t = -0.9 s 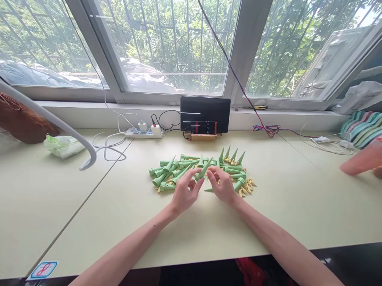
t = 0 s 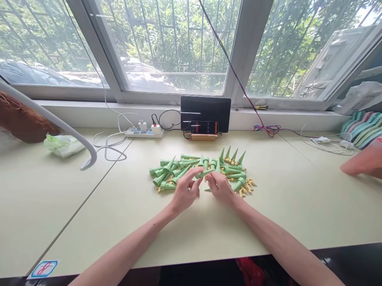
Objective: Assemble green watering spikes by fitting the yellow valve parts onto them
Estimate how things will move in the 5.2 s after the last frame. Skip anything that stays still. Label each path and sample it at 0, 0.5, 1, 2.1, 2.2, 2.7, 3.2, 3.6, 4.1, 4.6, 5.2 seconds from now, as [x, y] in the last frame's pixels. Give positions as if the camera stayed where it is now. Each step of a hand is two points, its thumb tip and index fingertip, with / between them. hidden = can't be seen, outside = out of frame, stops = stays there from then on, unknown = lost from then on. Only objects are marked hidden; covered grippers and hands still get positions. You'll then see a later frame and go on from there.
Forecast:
green watering spike: [203, 174] [199, 166] [206, 176] [202, 173] [202, 173] [199, 166] [207, 176] [202, 169] stops
left hand: [202, 179]/[206, 172] [200, 175]/[199, 169] [203, 181]/[207, 173] [202, 178]/[205, 172] [202, 178]/[205, 171] [200, 174]/[198, 169] [204, 183]/[209, 176] [202, 177]/[202, 171] stops
right hand: [208, 175]/[209, 184] [204, 177]/[203, 173] [211, 173]/[211, 183] [208, 175]/[208, 184] [208, 176]/[208, 184] [205, 177]/[204, 173] [212, 174]/[213, 184] [207, 174]/[206, 173] [207, 175]/[206, 180] stops

